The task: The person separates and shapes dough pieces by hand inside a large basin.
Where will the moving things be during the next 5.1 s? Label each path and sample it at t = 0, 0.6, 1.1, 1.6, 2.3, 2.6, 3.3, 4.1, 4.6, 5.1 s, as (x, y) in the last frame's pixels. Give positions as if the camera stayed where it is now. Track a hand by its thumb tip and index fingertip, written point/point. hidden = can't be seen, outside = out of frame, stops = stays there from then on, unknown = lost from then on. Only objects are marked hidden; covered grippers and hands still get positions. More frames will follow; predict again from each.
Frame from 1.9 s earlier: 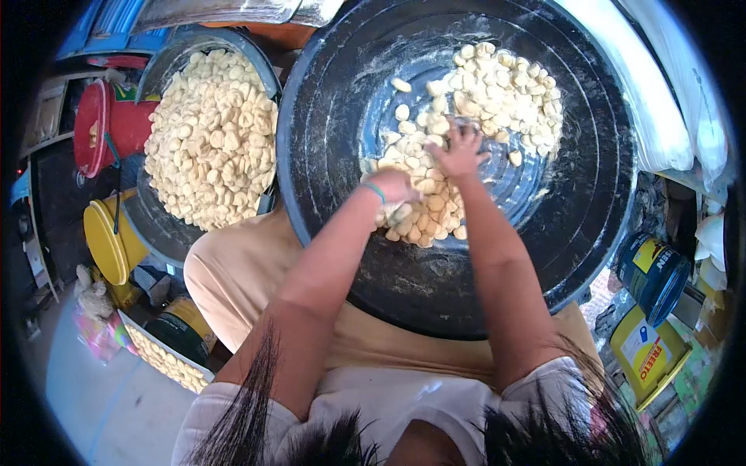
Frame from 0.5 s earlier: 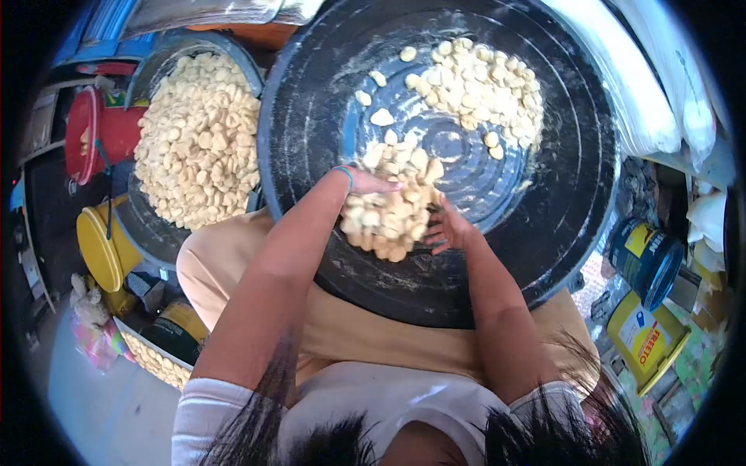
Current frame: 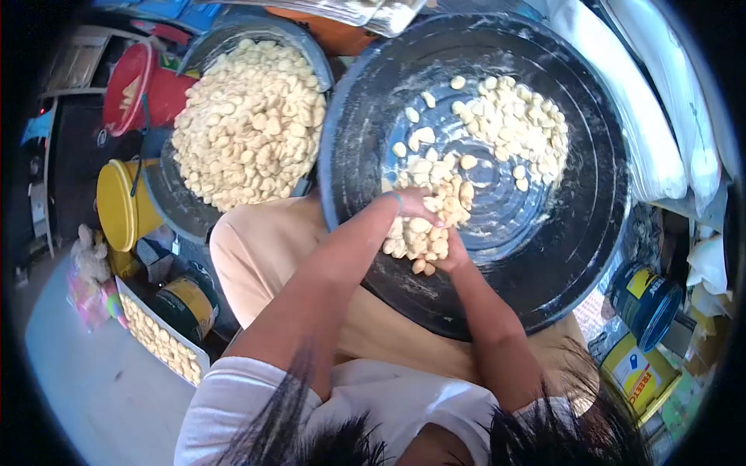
double handful of dough pieces: (417, 233) (216, 103) hidden hidden hidden hidden hidden hidden hidden hidden
clump of dough pieces: hidden hidden hidden hidden hidden (438, 185) (435, 171) (455, 151) (427, 144) (408, 173)
left hand: (442, 226)/(434, 195) (184, 90)/(192, 75) (348, 110)/(347, 104) (485, 127)/(481, 101) (469, 118)/(471, 96) (436, 178)/(437, 163) (440, 175)/(435, 157) (463, 157)/(464, 161) (431, 154)/(430, 152) (415, 188)/(408, 168)
right hand: (445, 219)/(422, 218) (229, 71)/(214, 81) (451, 144)/(471, 141) (536, 116)/(550, 103) (513, 114)/(536, 105) (448, 197)/(446, 182) (440, 181)/(433, 159) (452, 174)/(466, 140) (487, 156)/(489, 152) (451, 191)/(463, 169)

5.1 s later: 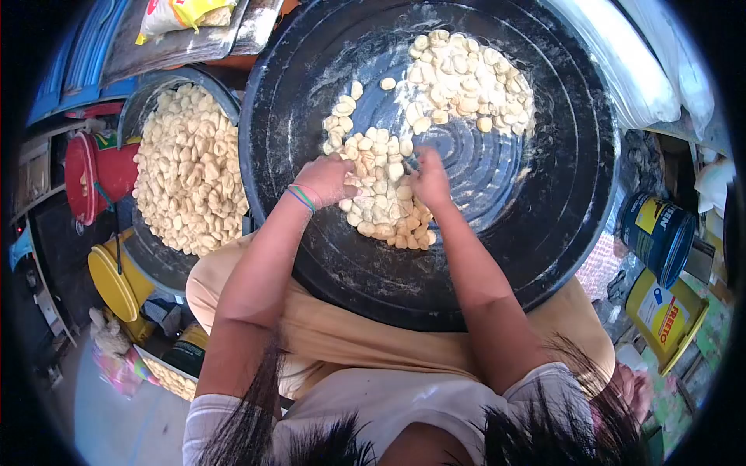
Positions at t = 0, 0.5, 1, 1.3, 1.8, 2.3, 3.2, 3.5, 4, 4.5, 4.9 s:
clump of dough pieces: (347, 177) (367, 172) (364, 140) hidden hidden hidden hidden hidden hidden hidden hidden
clump of dough pieces: hidden hidden hidden hidden hidden hidden (407, 95) (373, 147) (354, 123) (338, 139) (333, 137)
left hand: (358, 192)/(348, 171) (374, 185)/(374, 162) (360, 157)/(358, 144) (352, 162)/(351, 131) (349, 157)/(346, 140) (277, 92)/(265, 77) (279, 92)/(262, 84) (290, 97)/(270, 85) (339, 118)/(340, 114) (338, 122)/(346, 118) (327, 114)/(335, 105)
right hand: (408, 176)/(414, 149) (372, 153)/(381, 145) (375, 134)/(376, 121) (395, 160)/(398, 131) (453, 71)/(477, 56) (476, 69)/(497, 56) (403, 119)/(417, 89) (367, 140)/(357, 121) (360, 103)/(353, 91) (342, 158)/(331, 117) (345, 138)/(344, 115)

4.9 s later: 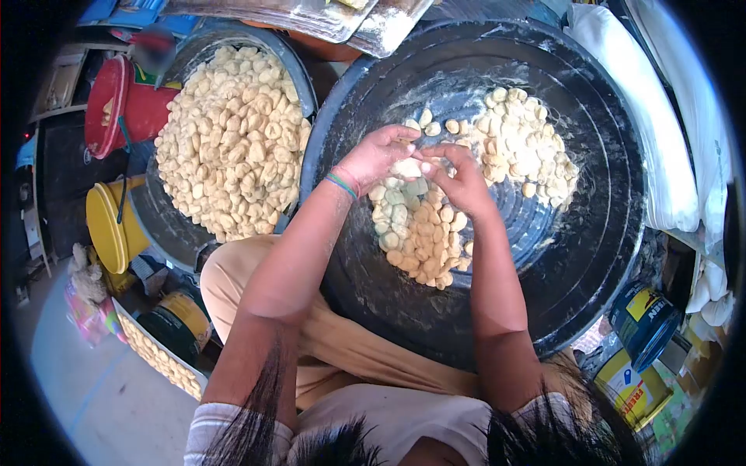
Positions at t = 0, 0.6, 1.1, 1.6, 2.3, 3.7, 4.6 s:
clump of dough pieces: (409, 168) (399, 154) hidden hidden hidden hidden hidden
clump of dough pieces: hidden hidden (431, 168) (418, 174) (404, 140) (427, 171) (402, 166)
left hand: (414, 145)/(421, 137) (400, 161)/(407, 152) (425, 177)/(422, 160) (426, 175)/(429, 164) (413, 136)/(414, 139) (439, 180)/(444, 164) (424, 142)/(423, 128)
right hand: (421, 174)/(425, 149) (436, 137)/(454, 116) (443, 175)/(443, 164) (437, 178)/(432, 157) (475, 144)/(473, 136) (442, 172)/(438, 161) (475, 146)/(471, 141)

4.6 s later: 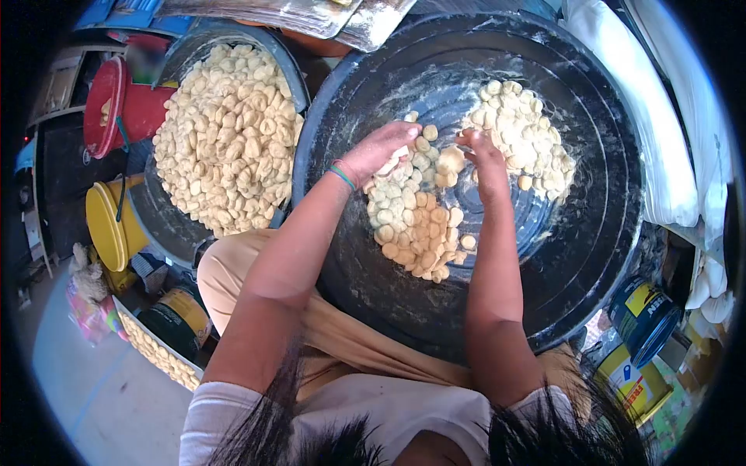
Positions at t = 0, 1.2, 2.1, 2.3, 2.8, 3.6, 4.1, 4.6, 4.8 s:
clump of dough pieces: (394, 158) (410, 148) (416, 146) (404, 144) (404, 147) hidden hidden hidden hidden
clump of dough pieces: hidden hidden hidden hidden hidden (424, 150) (438, 184) (384, 193) (388, 199)
left hand: (415, 134)/(416, 121) (400, 163)/(407, 131) (423, 149)/(423, 142) (411, 151)/(417, 141) (414, 149)/(413, 138) (411, 161)/(408, 147) (436, 178)/(439, 167) (373, 193)/(370, 172) (394, 192)/(402, 174)
right hand: (468, 139)/(464, 134) (425, 157)/(428, 146) (427, 150)/(424, 142) (441, 157)/(440, 144) (480, 145)/(486, 128) (437, 181)/(431, 160) (462, 162)/(459, 163) (427, 193)/(424, 169) (458, 181)/(448, 168)

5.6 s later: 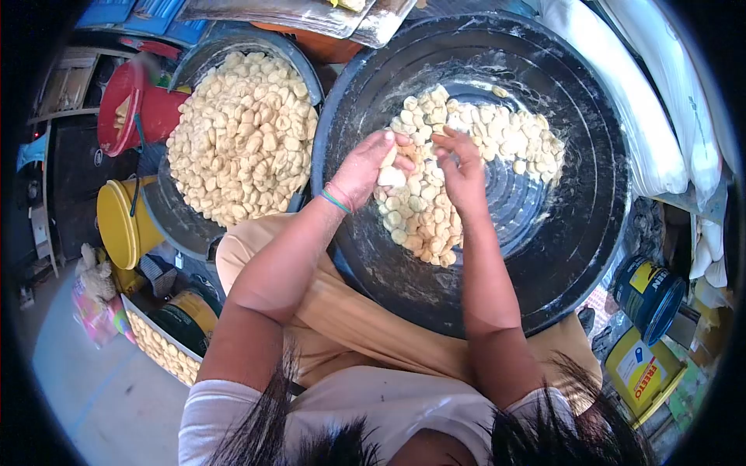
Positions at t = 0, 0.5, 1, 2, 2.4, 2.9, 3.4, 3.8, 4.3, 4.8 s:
large clump of dough pieces: hidden hidden (434, 104) (404, 141) (425, 159) (456, 147) (400, 149) (402, 146) (401, 144) (386, 137)
left hand: (392, 134)/(406, 146) (411, 164)/(400, 164) (396, 190)/(393, 177) (398, 130)/(403, 120) (385, 130)/(387, 131) (402, 146)/(400, 135) (403, 142)/(418, 142) (400, 131)/(404, 133) (402, 139)/(396, 127) (399, 144)/(395, 128)
right hand: (432, 156)/(436, 133) (443, 177)/(455, 172) (426, 107)/(446, 96) (415, 149)/(416, 125) (453, 152)/(446, 146) (475, 137)/(464, 110) (470, 117)/(479, 104) (429, 133)/(430, 129) (420, 141)/(423, 120) (399, 179)/(412, 165)

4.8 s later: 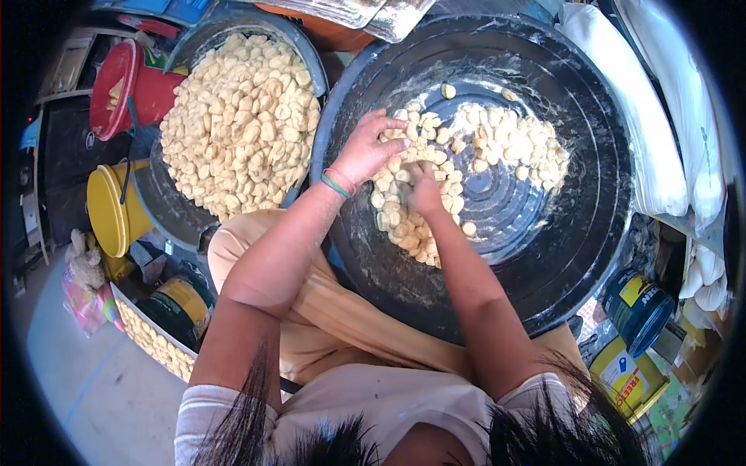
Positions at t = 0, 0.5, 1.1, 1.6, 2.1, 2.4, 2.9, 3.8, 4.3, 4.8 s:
clump of dough pieces: hidden hidden hidden (417, 151) (399, 163) hidden hidden hidden hidden hidden
clump of dough pieces: hidden hidden hidden hidden hidden (480, 122) (455, 151) (405, 156) stops
left hand: (406, 146)/(403, 127) (397, 148)/(396, 141) (396, 177)/(394, 161) (409, 153)/(415, 140) (421, 161)/(421, 153) (420, 200)/(408, 155) (411, 185)/(410, 157) (402, 160)/(425, 143) (404, 163)/(425, 141) (420, 167)/(410, 147)
right hand: (400, 177)/(414, 164) (404, 169)/(409, 153) (419, 135)/(427, 121) (431, 166)/(425, 134) (446, 137)/(449, 118) (467, 128)/(491, 106) (456, 160)/(455, 149) (465, 145)/(468, 135) (474, 137)/(468, 133) (479, 168)/(496, 163)

